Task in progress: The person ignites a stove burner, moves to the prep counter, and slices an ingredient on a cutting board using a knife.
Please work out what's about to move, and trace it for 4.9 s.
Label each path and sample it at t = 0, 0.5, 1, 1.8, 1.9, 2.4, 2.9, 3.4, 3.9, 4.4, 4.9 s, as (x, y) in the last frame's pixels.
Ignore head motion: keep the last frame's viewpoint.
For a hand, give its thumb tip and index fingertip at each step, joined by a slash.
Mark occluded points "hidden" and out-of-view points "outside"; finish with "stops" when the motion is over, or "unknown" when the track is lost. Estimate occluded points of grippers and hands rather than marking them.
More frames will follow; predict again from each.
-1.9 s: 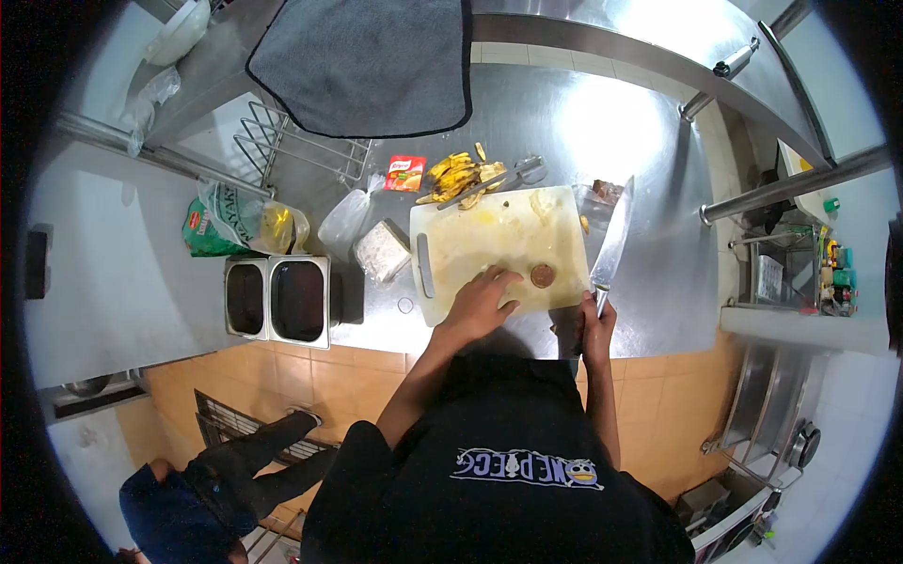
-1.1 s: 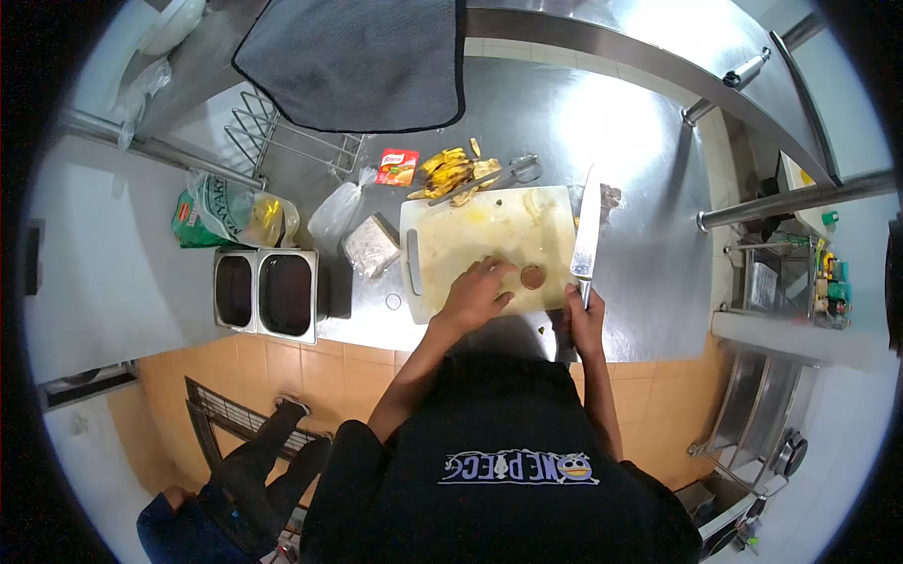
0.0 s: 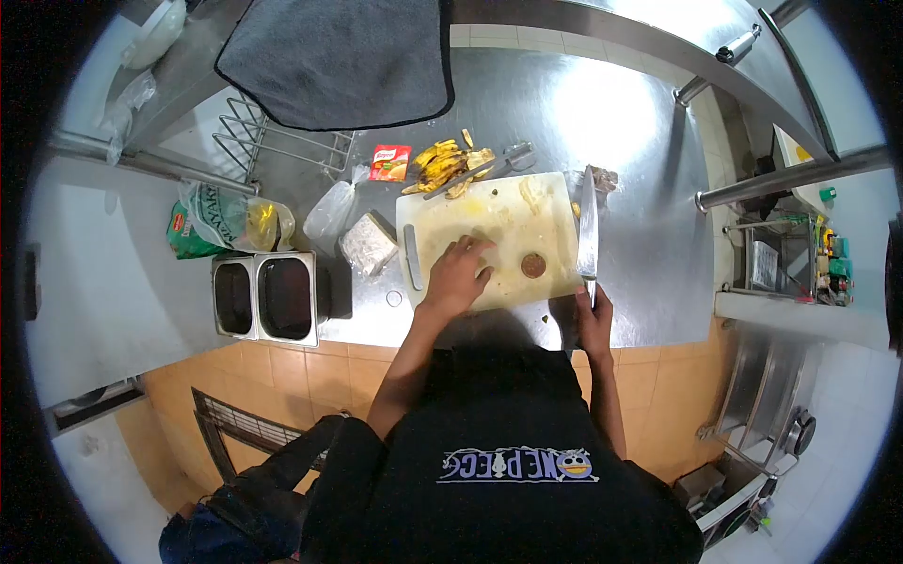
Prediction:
large steel chef's knife: (588, 243) (582, 246) (582, 246) (593, 254) (596, 253) (598, 255) (596, 265) (576, 281) (551, 269) (472, 300) (477, 310)
round brown palm sugar block: (533, 265) (533, 266) (532, 266) (484, 252) (484, 252) (484, 252) (482, 252) (483, 252) (445, 292) (404, 344) (364, 387)
left hand: (490, 273)/(492, 248) (533, 286)/(529, 254) (531, 278)/(526, 254) (541, 317)/(545, 300) (546, 325)/(552, 311) (542, 320)/(545, 311) (486, 266)/(476, 244) (482, 265)/(475, 243) (444, 307)/(433, 285) (404, 361)/(392, 339) (361, 401)/(349, 381)
right hand: (581, 287)/(573, 285) (581, 291)/(574, 291) (578, 292)/(572, 293) (580, 299)/(572, 301) (584, 298)/(575, 301) (585, 303)/(576, 304) (583, 307)/(577, 311) (562, 327)/(556, 324) (540, 321)/(536, 333) (485, 348)/(500, 352) (485, 357)/(502, 359)

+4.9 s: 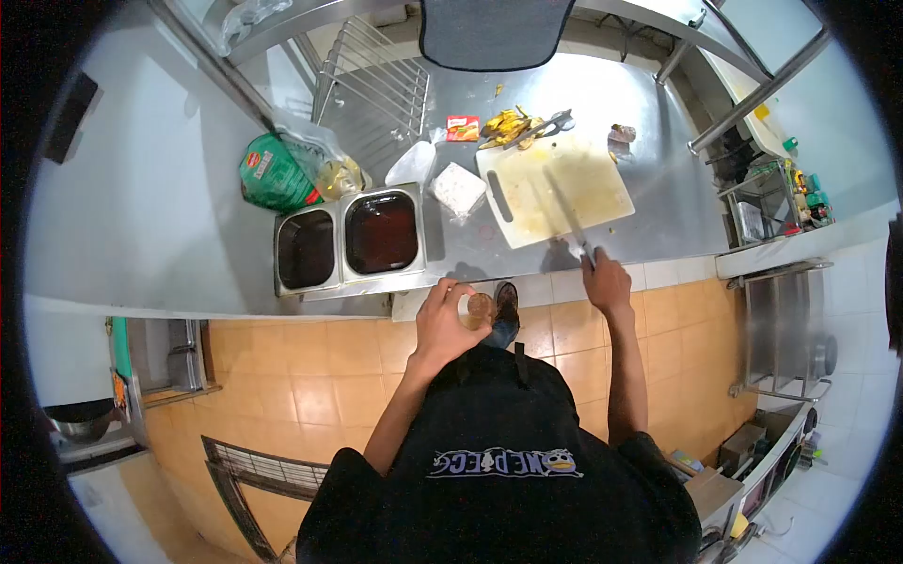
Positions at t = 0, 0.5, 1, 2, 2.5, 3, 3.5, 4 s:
large steel chef's knife: (570, 219) (664, 223) (413, 346) (206, 328) (143, 298) (151, 321) (120, 307) (113, 312)
round brown palm sugar block: (480, 306) (435, 351) (328, 371) (180, 357) (153, 354) (148, 364) (117, 338) (117, 331)
left hand: (480, 318)/(469, 294) (438, 363)/(421, 341) (328, 386)/(313, 365) (178, 362)/(174, 356) (149, 355)/(149, 357) (144, 361)/(146, 366) (115, 339)/(114, 341) (116, 331)/(113, 333)
right hand: (585, 257)/(596, 261) (616, 239)/(603, 249) (390, 358)/(399, 372) (211, 343)/(221, 342) (150, 307)/(158, 309) (155, 323)/(161, 322) (125, 313)/(129, 311) (116, 312)/(119, 311)

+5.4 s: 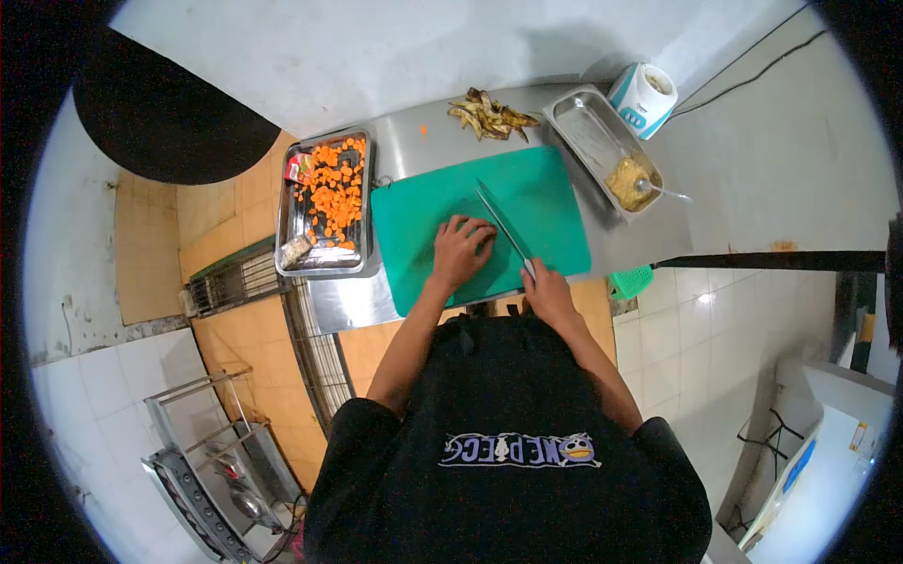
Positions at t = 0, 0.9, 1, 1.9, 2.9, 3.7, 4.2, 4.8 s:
left hand: (490, 241)/(492, 232) (493, 238)/(485, 218) (494, 237)/(486, 217) (496, 230)/(479, 222) (498, 238)/(477, 223) (485, 242)/(478, 214) (480, 231)/(469, 220) (482, 230)/(470, 225)
right hand: (522, 270)/(531, 263) (530, 262)/(533, 252) (531, 260)/(534, 252) (522, 264)/(529, 261) (525, 265)/(533, 256) (531, 266)/(539, 258) (526, 275)/(530, 259) (527, 277)/(520, 244)

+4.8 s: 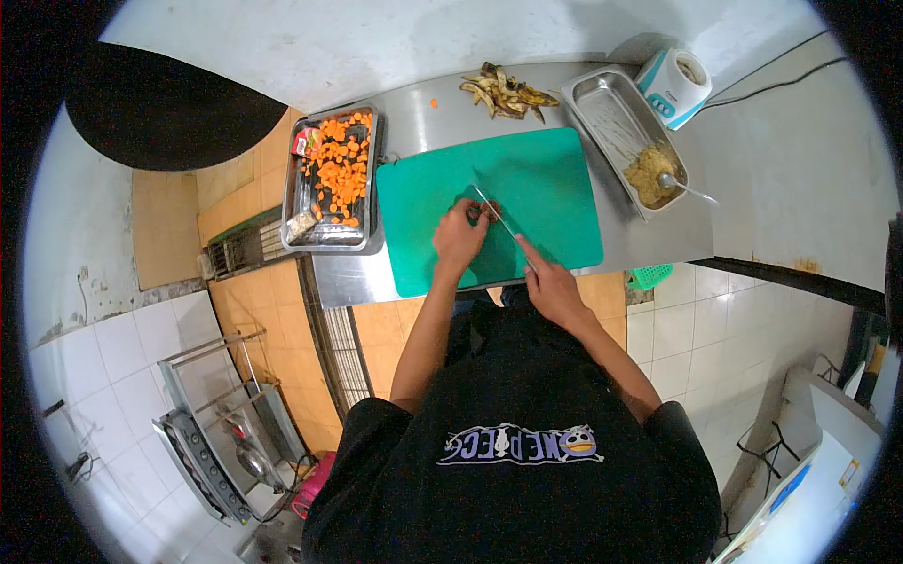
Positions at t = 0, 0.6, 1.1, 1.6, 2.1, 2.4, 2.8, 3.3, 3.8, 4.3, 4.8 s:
large steel chef's knife: (508, 230) (507, 230) (503, 229) (503, 228) (498, 223) (501, 229) (501, 222) (500, 223) (499, 221) (494, 218) (500, 224)
right hand: (529, 269)/(524, 234) (528, 272)/(518, 238) (525, 272)/(516, 237) (525, 271)/(515, 237) (522, 275)/(509, 232) (523, 278)/(509, 233) (528, 269)/(511, 227) (527, 270)/(513, 234) (524, 269)/(511, 230) (519, 264)/(506, 224) (526, 273)/(511, 231)

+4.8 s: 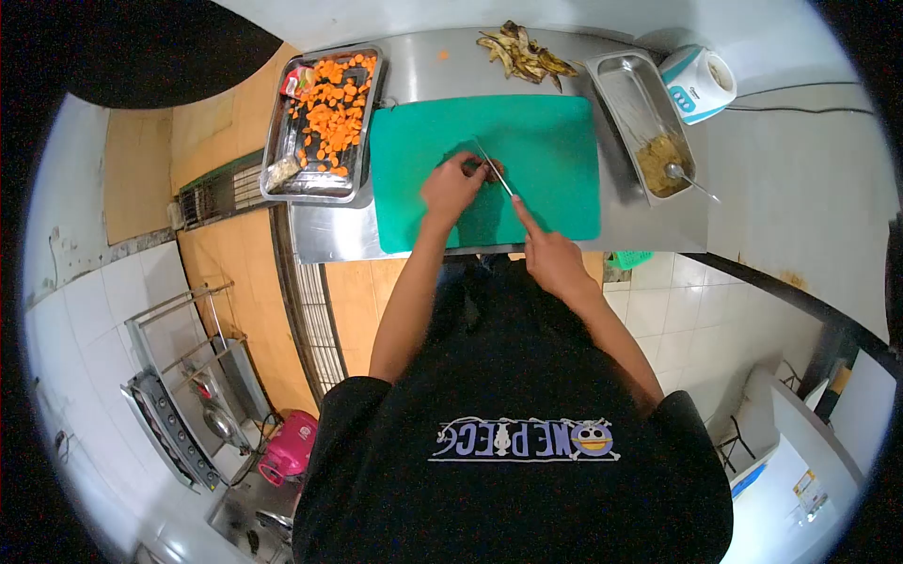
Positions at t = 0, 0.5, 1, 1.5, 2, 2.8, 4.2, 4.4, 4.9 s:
large steel chef's knife: (508, 189) (512, 199) (520, 210) (529, 221) (513, 191) (510, 201) (500, 178) (508, 188) (513, 194)
right hand: (530, 244)/(520, 198) (535, 255)/(527, 209) (546, 270)/(535, 217) (555, 279)/(549, 233) (531, 239)/(529, 198) (530, 255)/(525, 216) (514, 221)/(511, 185) (524, 233)/(521, 196) (532, 241)/(523, 202)

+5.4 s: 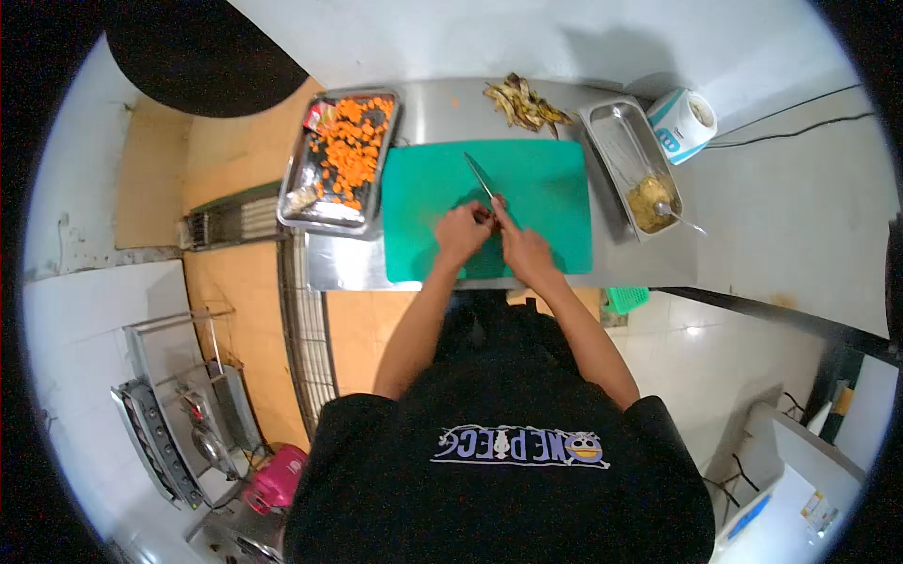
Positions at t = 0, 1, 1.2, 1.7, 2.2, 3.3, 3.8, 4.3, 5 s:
large steel chef's knife: (492, 197) (550, 237) (557, 233) (554, 237) (559, 241) (542, 244) (539, 233) stops
round brown palm sugar block: (484, 216) (493, 211) (489, 207) (498, 203) (501, 209) (496, 219) (502, 210) stops
left hand: (496, 218)/(484, 217) (501, 230)/(485, 207) (493, 225)/(482, 202) (495, 222)/(493, 188) (499, 222)/(498, 203) (500, 222)/(496, 212) (506, 212)/(502, 202) stops
right hand: (504, 235)/(495, 197) (557, 286)/(564, 250) (563, 282)/(572, 248) (562, 283)/(569, 248) (566, 284)/(572, 250) (553, 287)/(555, 253) (547, 274)/(551, 238) (550, 273)/(555, 237) (554, 270)/(558, 237)

